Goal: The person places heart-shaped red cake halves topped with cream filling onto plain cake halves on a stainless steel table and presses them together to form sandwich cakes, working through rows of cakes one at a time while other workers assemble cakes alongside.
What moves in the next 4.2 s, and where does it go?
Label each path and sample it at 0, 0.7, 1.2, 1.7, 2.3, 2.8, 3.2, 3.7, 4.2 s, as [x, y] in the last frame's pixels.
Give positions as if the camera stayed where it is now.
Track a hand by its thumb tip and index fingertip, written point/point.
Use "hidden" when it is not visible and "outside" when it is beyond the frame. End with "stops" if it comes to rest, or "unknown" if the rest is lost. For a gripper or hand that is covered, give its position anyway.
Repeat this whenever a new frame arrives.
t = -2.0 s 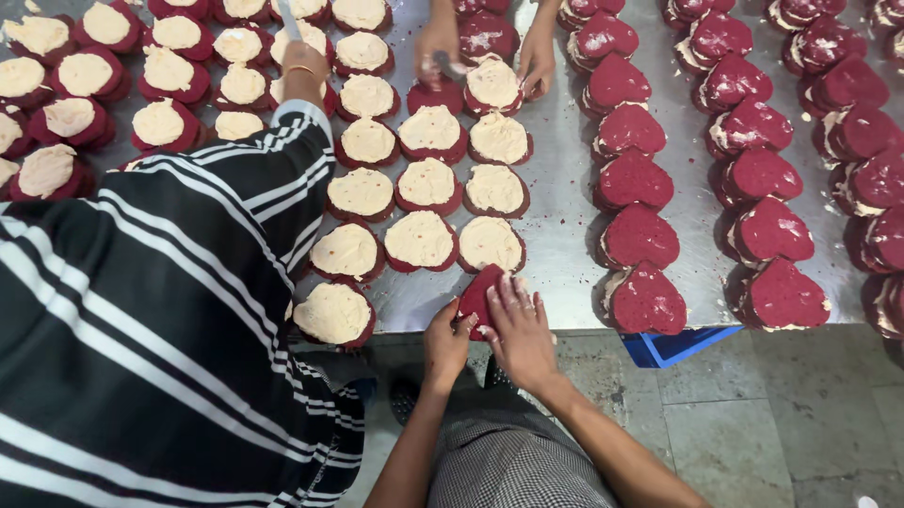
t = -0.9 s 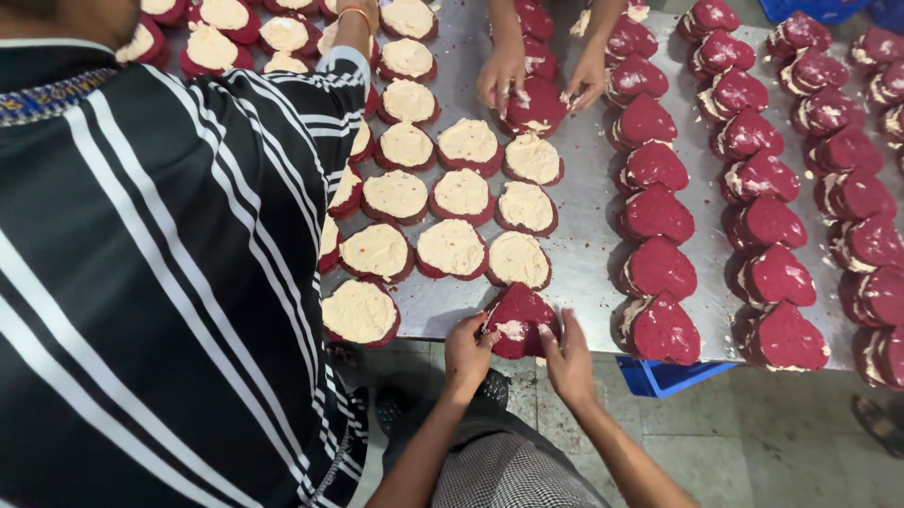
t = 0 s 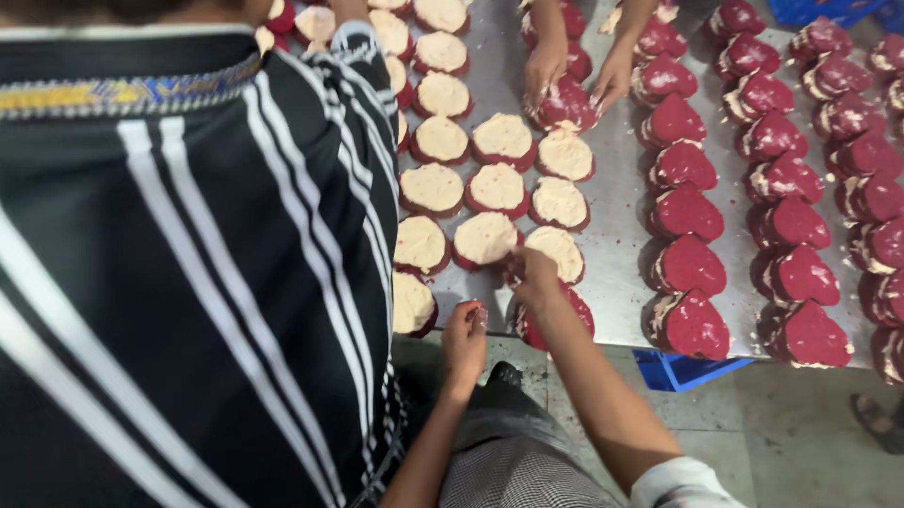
cream-topped red heart cake half: [486, 240] [530, 224] [545, 255] [551, 260] [551, 260] hidden hidden hidden hidden
plain red heart cake half: hidden hidden [456, 249] [481, 248] [572, 228] [553, 248] [553, 252] [569, 247] [569, 247]
left hand: [482, 313]/[477, 305] [451, 222]/[488, 222] [499, 238]/[502, 250] [485, 248]/[454, 225] [566, 217]/[549, 203] [521, 257]/[510, 237] [513, 258]/[506, 247] [469, 259]/[459, 252] [450, 261]/[451, 256]
right hand: [510, 243]/[514, 244] [564, 236]/[560, 217] [556, 273]/[558, 253] [576, 274]/[579, 258] [563, 250]/[562, 228] [557, 257]/[568, 238] [555, 259]/[563, 236] [493, 205]/[498, 203] [490, 186]/[510, 182]

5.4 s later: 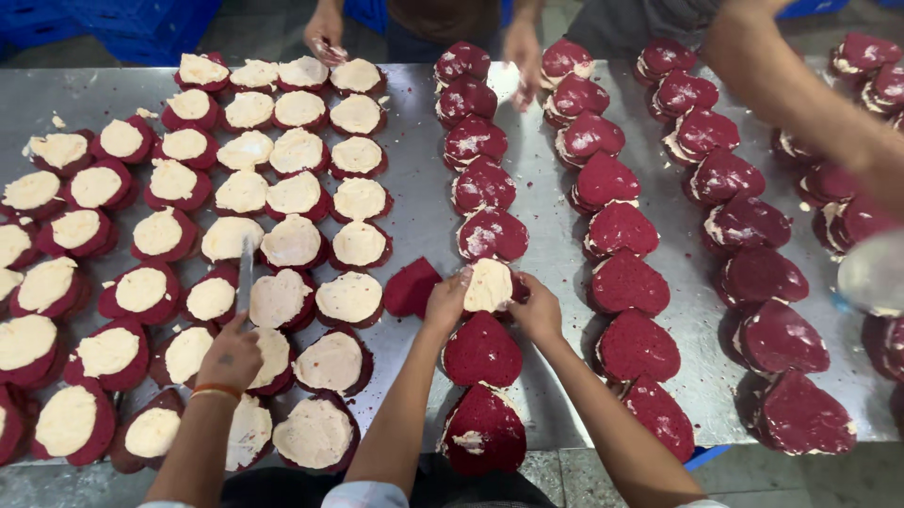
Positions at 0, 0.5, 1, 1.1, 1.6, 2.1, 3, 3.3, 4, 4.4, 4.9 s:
plain red heart cake half: [411, 289] [416, 282] [438, 289] [438, 292] [498, 252] [488, 285] [484, 291] stops
cream-topped red heart cake half: [244, 430] [244, 430] [244, 430] [244, 430] [244, 430] [244, 430] [244, 430] [244, 430] [231, 427] [304, 418] [338, 396]
left hand: [434, 282]/[437, 291] [452, 279]/[425, 268] [445, 289]/[421, 262] [445, 286]/[429, 264] [508, 231]/[493, 211] [476, 281]/[456, 277] [397, 339]/[398, 332] [301, 436]/[295, 436] [235, 459]/[276, 445] [243, 468]/[291, 440] [276, 405]/[316, 398]
right hand: [506, 302]/[514, 271] [539, 295]/[543, 274] [570, 348]/[569, 336] [576, 351]/[574, 339] [514, 259]/[518, 233] [504, 284]/[513, 261] [515, 287]/[517, 267] [363, 394]/[358, 372] [259, 416]/[269, 402] [344, 400]/[338, 382] [360, 373]/[359, 361]

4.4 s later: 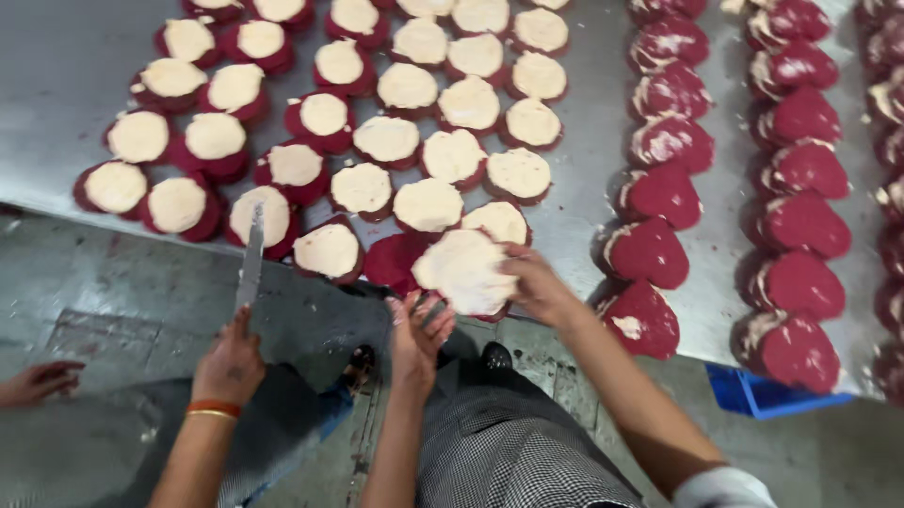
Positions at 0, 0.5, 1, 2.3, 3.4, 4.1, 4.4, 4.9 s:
cream-topped red heart cake half: [466, 271] [481, 266] [476, 284] [468, 299] hidden hidden hidden hidden
plain red heart cake half: [394, 262] [394, 262] [394, 262] [486, 261] [476, 290] stops
cream-topped red heart cake half: [428, 205] [428, 205] [428, 205] [428, 205] [428, 205] [415, 195] [485, 198] [499, 193]
plain red heart cake half: hidden hidden hidden hidden hidden hidden [415, 211] [441, 219]
left hand: [388, 305]/[421, 295] [419, 260]/[444, 267] [445, 289]/[445, 298] [469, 265]/[460, 239] [433, 281]/[425, 271] [392, 243]/[425, 243] [442, 191]/[459, 204] [449, 230]/[426, 196]
right hand: [497, 267]/[487, 252] [500, 251]/[497, 241] [503, 274]/[504, 258] [505, 268]/[503, 253] [455, 229]/[462, 224] [453, 214]/[464, 205] [517, 230]/[529, 213] [549, 247]/[553, 233]

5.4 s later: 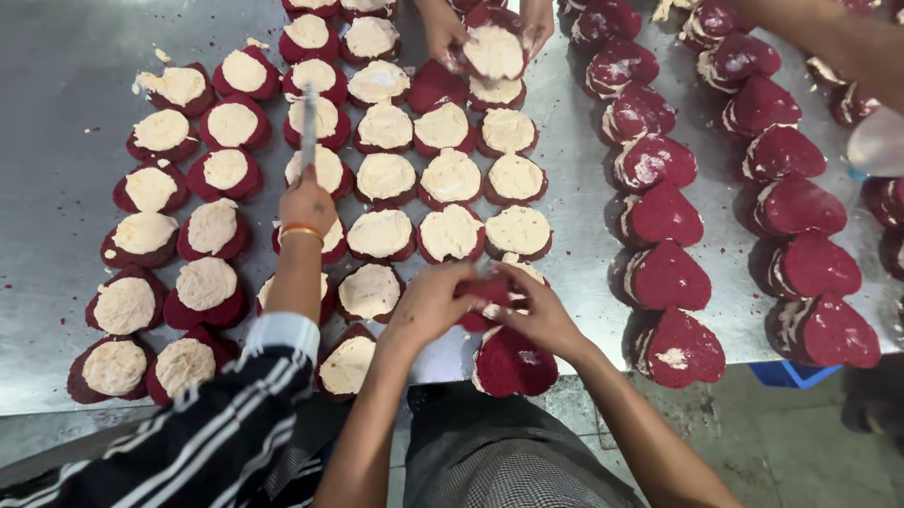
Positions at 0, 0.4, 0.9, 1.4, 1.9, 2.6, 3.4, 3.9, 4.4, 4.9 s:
plain red heart cake half: [487, 298] [514, 285] [505, 285] [511, 295] stops
cream-topped red heart cake half: [451, 234] [451, 234] [451, 234] [451, 234] [436, 232] [516, 220] [518, 228] [518, 228] hidden hidden
plain red heart cake half: hidden hidden hidden hidden hidden [435, 240] [456, 250] [510, 202] [510, 226] [511, 225]
left hand: [480, 304]/[470, 281] [495, 292]/[481, 269] [485, 293]/[477, 278] [462, 298]/[449, 287] [431, 284]/[435, 279] [477, 191]/[491, 200] [461, 249]/[440, 231] [490, 198]/[484, 188] [484, 225]/[471, 215] [495, 226]/[477, 218]
right hand: [502, 310]/[501, 273] [521, 277]/[530, 255] [520, 285]/[533, 256] [469, 231]/[468, 228] [450, 228]/[457, 219] [538, 222]/[540, 213] [540, 253]/[542, 242] [521, 196]/[517, 187] [523, 226]/[536, 205] [527, 228]/[540, 200]

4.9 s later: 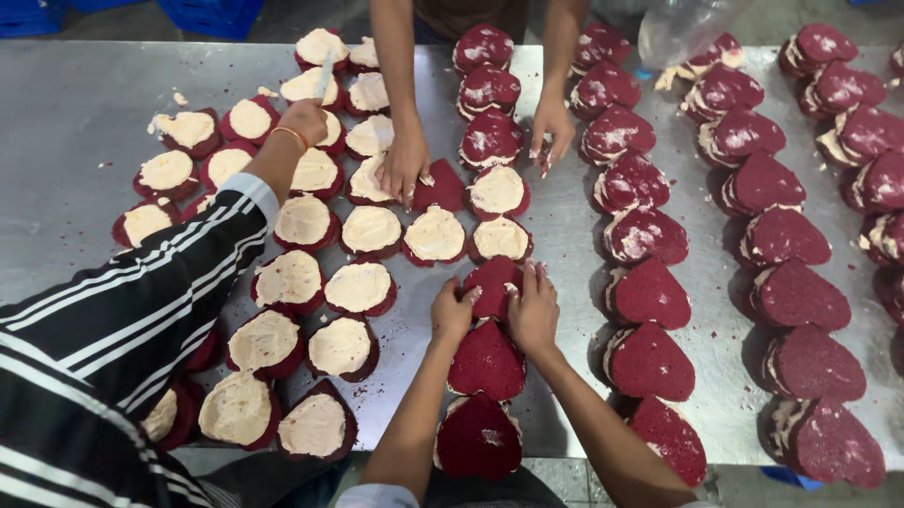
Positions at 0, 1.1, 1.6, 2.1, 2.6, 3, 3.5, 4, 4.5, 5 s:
plain red heart cake half: [493, 288] [501, 292] [501, 292] [501, 292] [501, 292] [501, 292] [501, 295] [572, 294] stops
cream-topped red heart cake half: [435, 236] [435, 236] [423, 232] [429, 246] [506, 227] [502, 240] stops
left hand: [481, 283]/[464, 273] [422, 299]/[427, 298] [405, 326]/[409, 322] [377, 260]/[415, 258] [486, 214]/[493, 222] [481, 255]/[469, 264] [479, 284]/[473, 293] [559, 285]/[547, 294] [478, 313]/[474, 311] [463, 363]/[463, 370]
right hand: [513, 289]/[529, 260] [459, 258]/[458, 248] [438, 228]/[450, 220] [460, 255]/[470, 242] [525, 249]/[529, 224] [523, 269]/[528, 264] [517, 298]/[520, 295] [577, 306]/[606, 289] [556, 330]/[585, 297] [535, 394]/[537, 383]

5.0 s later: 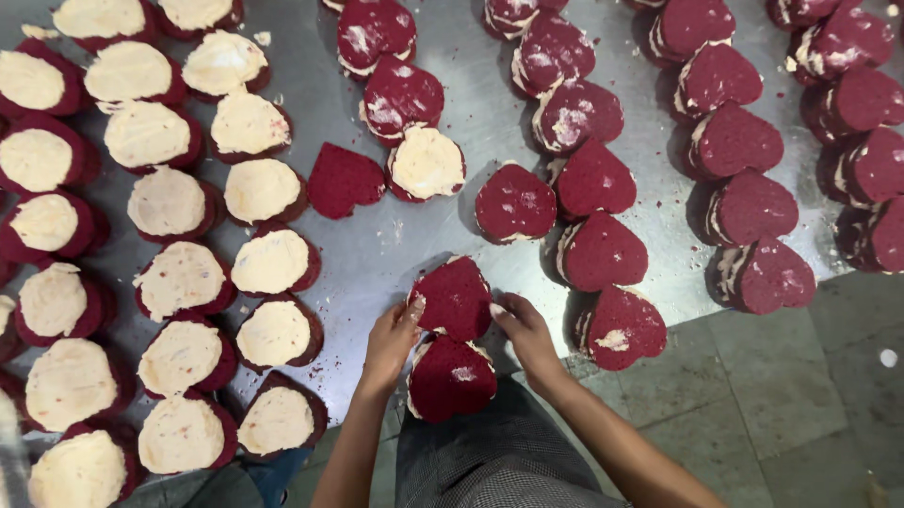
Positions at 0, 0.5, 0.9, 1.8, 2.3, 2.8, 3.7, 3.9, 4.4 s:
plain red heart cake half: [452, 378] [452, 378] [451, 375] [513, 365] [521, 368] [421, 335] [432, 274] stops
plain red heart cake half: [452, 298] [501, 280] [498, 287] stops
plain red heart cake half: [345, 181] [345, 181] [345, 181] [345, 181] [345, 181] [345, 181] [347, 180] [344, 181] [379, 144]
left hand: [419, 302]/[422, 307] [474, 303]/[454, 319] [411, 372]/[409, 370] [478, 370]/[481, 362] [485, 369]/[490, 360] [392, 342]/[391, 323] [398, 259]/[381, 253] [384, 273]/[378, 272] [362, 222]/[350, 214]
right hand: [498, 309]/[498, 296] [535, 299]/[551, 274] [479, 377]/[486, 350] [525, 368]/[532, 335] [537, 377]/[541, 347] [438, 345]/[447, 315] [382, 206]/[386, 163] [357, 202]/[362, 141] [399, 146]/[399, 123]

